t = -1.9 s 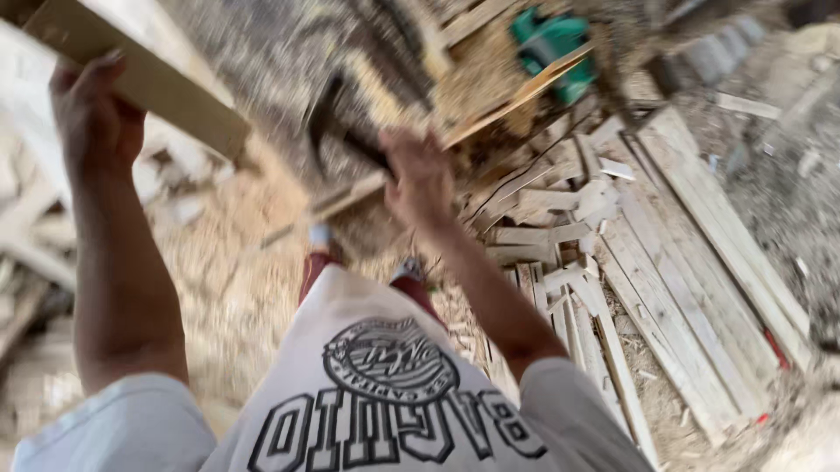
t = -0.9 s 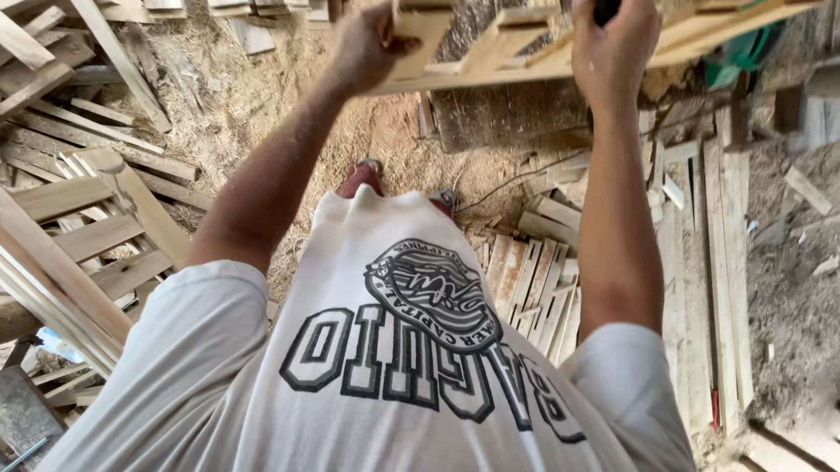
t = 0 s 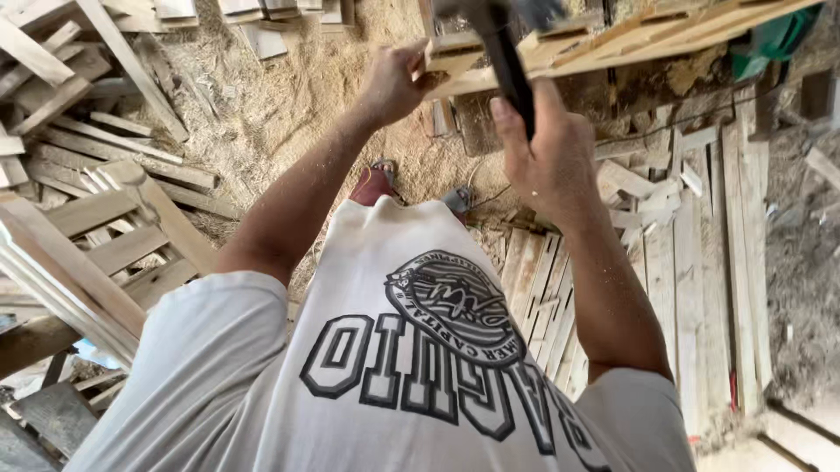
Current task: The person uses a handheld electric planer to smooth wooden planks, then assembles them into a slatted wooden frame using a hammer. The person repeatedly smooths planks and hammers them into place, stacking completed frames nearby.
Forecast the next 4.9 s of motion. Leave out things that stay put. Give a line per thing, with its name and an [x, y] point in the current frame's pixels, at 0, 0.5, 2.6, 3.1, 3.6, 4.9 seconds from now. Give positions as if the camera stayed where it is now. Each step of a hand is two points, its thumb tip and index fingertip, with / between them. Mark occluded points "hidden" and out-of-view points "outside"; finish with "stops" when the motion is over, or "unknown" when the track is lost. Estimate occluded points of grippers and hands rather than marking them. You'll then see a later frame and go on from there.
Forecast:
black-handled claw hammer: [509, 72] [547, 158] hidden hidden [706, 27] [822, 56]
slatted wooden frame: [610, 42] [577, 56] [589, 43] [589, 43] [589, 43] [610, 18]
short wooden slat with tenons: [453, 55] [445, 64] [472, 46] [472, 46] [472, 46] outside
left hand: [439, 74]/[442, 55] [397, 124]/[390, 75] [326, 3]/[317, 13] outside outside outside
right hand: [502, 106]/[513, 102] [539, 175]/[532, 186] unknown

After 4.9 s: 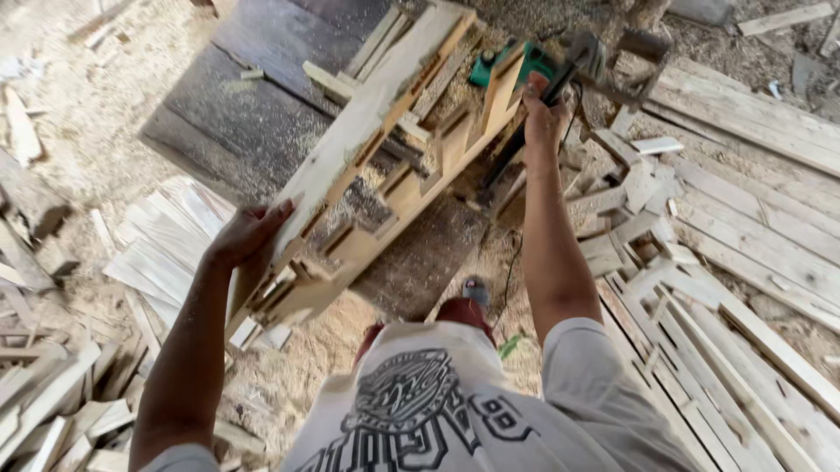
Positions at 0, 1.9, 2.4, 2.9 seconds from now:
black-handled claw hammer: [545, 98] hidden hidden [538, 52]
slatted wooden frame: [400, 197] [436, 182] [436, 178] [425, 170]
long wooden rail with mortise slots: [348, 151] [373, 148] [366, 159] [324, 165]
short wooden slat with tenons: [273, 295] [307, 296] [301, 294] hidden
left hand: [283, 205]/[287, 228] [366, 192]/[330, 127] [365, 195]/[332, 134] [440, 106]/[412, 97]

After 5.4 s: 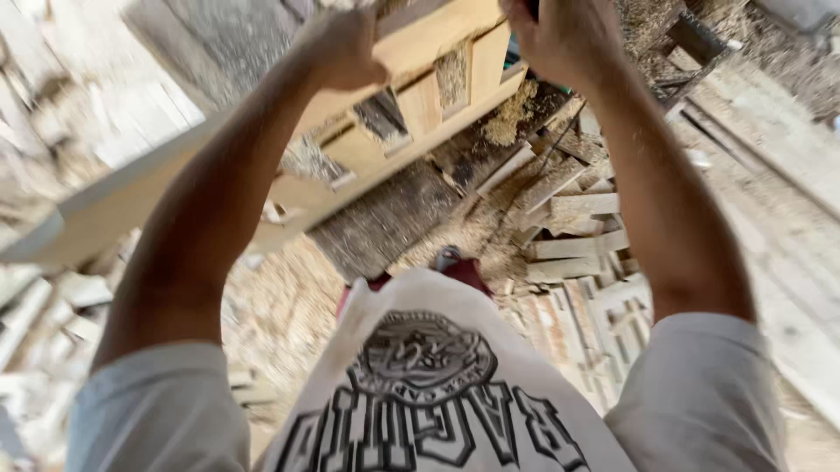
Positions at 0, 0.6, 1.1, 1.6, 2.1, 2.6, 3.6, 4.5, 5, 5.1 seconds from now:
black-handled claw hammer: hidden [411, 186] [438, 140] [424, 125] [377, 141] [369, 155] [334, 205] [304, 194] [253, 252] [240, 257]
slatted wooden frame: [394, 131] [364, 113] [346, 117] [354, 104] [355, 106] [357, 109] [287, 153] [282, 151] [273, 154] [273, 153]
long wooden rail with mortise slots: [295, 98] [215, 40] [214, 42] [229, 28] [220, 28] [211, 43] [132, 82] [144, 82] [131, 78] [122, 74]
short wooden slat with tenons: hidden [259, 195] [257, 203] [261, 209] [259, 211] [253, 211] [210, 220] [204, 219] [212, 221] [210, 222]
left hand: [377, 88]/[378, 40] [279, 39]/outside [260, 34]/outside [268, 28]/outside [250, 35]/outside [235, 48]/[244, 3] [120, 110]/[132, 63] [120, 146]/[137, 102] [115, 147]/[127, 106] [107, 149]/[119, 109]

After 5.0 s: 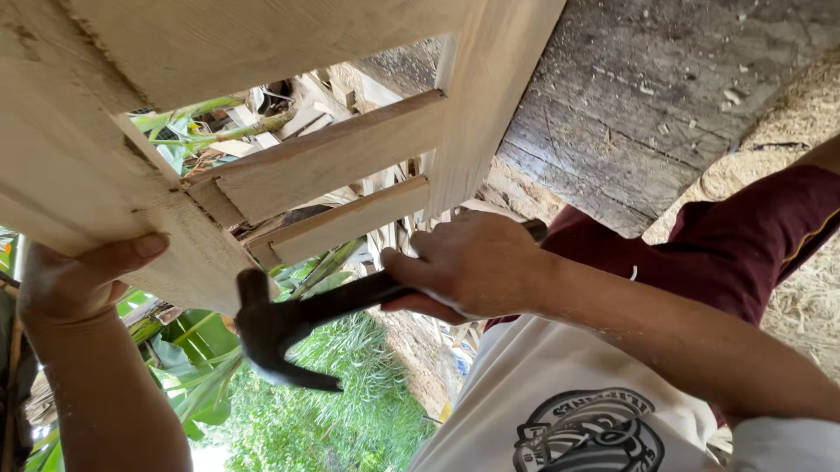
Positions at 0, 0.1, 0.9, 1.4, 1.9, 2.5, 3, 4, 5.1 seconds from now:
black-handled claw hammer: [352, 298] [338, 316] [404, 289] [364, 237] [370, 251] [379, 256] [398, 270] outside outside
slatted wooden frame: [348, 59] [349, 55] [360, 103] [374, 128] [374, 130] [378, 131] [380, 139] [312, 200] [257, 149]
long wooden rail with mortise slots: [79, 170] [76, 172] [112, 190] [145, 230] [152, 241] [158, 251] [206, 223] [239, 220] [173, 129]
short wooden slat with tenons: [341, 223] [342, 223] [344, 224] [374, 209] [367, 219] [376, 219] [346, 239] [324, 261] [322, 218]
left hand: [158, 249]/[121, 200] [161, 253]/[126, 205] [162, 259]/[125, 217] [226, 292]/[199, 254] [231, 305]/[205, 273] [236, 313]/[208, 280] [260, 304]/[240, 275] [291, 281]/[266, 252] [273, 208]/[256, 175]
right hand: [398, 309]/[401, 264] [383, 311]/[387, 262] [428, 301]/[449, 277] [406, 257]/[415, 261] [402, 268]/[416, 270] [410, 274]/[423, 278] [430, 300]/[447, 300] outside [75, 404]/[27, 328]

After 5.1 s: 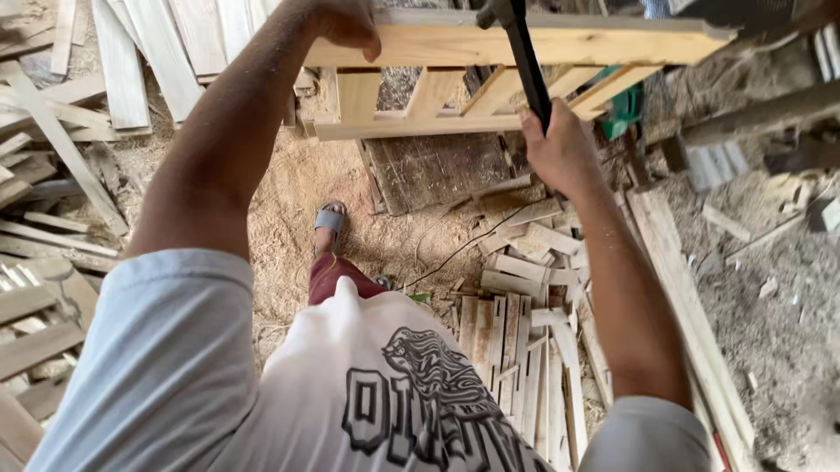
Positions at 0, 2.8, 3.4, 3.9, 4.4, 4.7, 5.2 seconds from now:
black-handled claw hammer: [529, 72] [787, 137] outside [553, 59] [617, 57] [613, 112] [543, 248]
slatted wooden frame: [466, 98] [509, 101] [482, 97] [480, 98] [477, 98] [478, 99] [525, 90]
long wooden rail with mortise slots: [453, 39] [471, 57] [498, 49] [495, 53] [493, 58] [426, 75] [508, 59]
short wooden slat with tenons: [357, 96] [389, 100] [362, 98] [364, 102] [366, 106] [364, 102] [415, 94]
left hand: [369, 63]/[373, 40] [435, 74]/[437, 37] [357, 69]/[351, 46] unknown
right hand: [519, 110]/[539, 105] outside outside/[739, 28] [544, 88]/[553, 100] [610, 88]/[613, 107] [605, 136]/[603, 144] [526, 244]/[527, 262]

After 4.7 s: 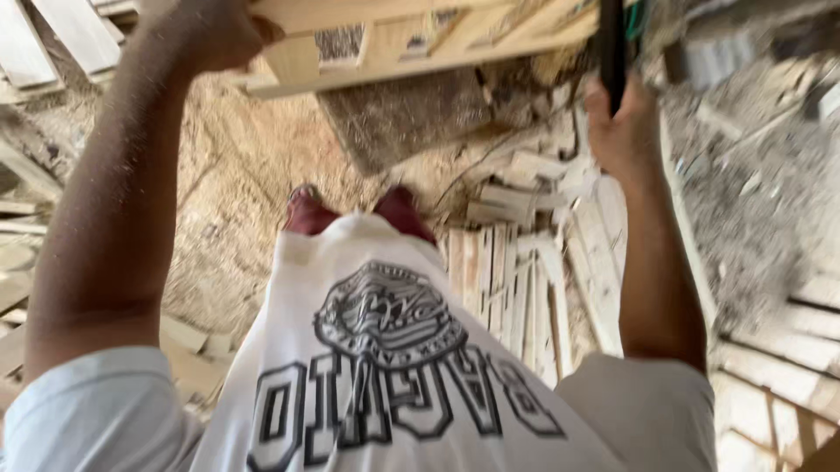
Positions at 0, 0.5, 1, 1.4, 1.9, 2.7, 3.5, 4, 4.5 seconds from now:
black-handled claw hammer: [612, 52] [572, 174] [680, 128] [645, 98] hidden hidden hidden hidden hidden
slatted wooden frame: [440, 39] [486, 27] [616, 30] [541, 97] [369, 257] [287, 400] [132, 357] [122, 388] [48, 467]
long wooden rail with mortise slots: [367, 10] outside [625, 20] [538, 136] [411, 247] [296, 381] [135, 335] [123, 367] [63, 443]
short wooden slat with tenons: [291, 59] [353, 49] [374, 190] [389, 290] [406, 402] [395, 460] [186, 449] hidden hidden
left hand: [292, 46]/[269, 22] outside [633, 27]/[589, 21] [546, 162]/[502, 140] [443, 255]/[385, 233] [238, 400]/[238, 381] [101, 332]/[113, 327] [55, 318]/[78, 314] [38, 400]/[45, 393]
right hand: [599, 88]/[597, 92] [509, 190]/[509, 210] [531, 185]/[532, 204] [551, 125]/[553, 135] [516, 18]/[527, 13] [151, 229]/[160, 209] [177, 140]/[201, 129] [278, 181]/[301, 179] [265, 229]/[285, 228]

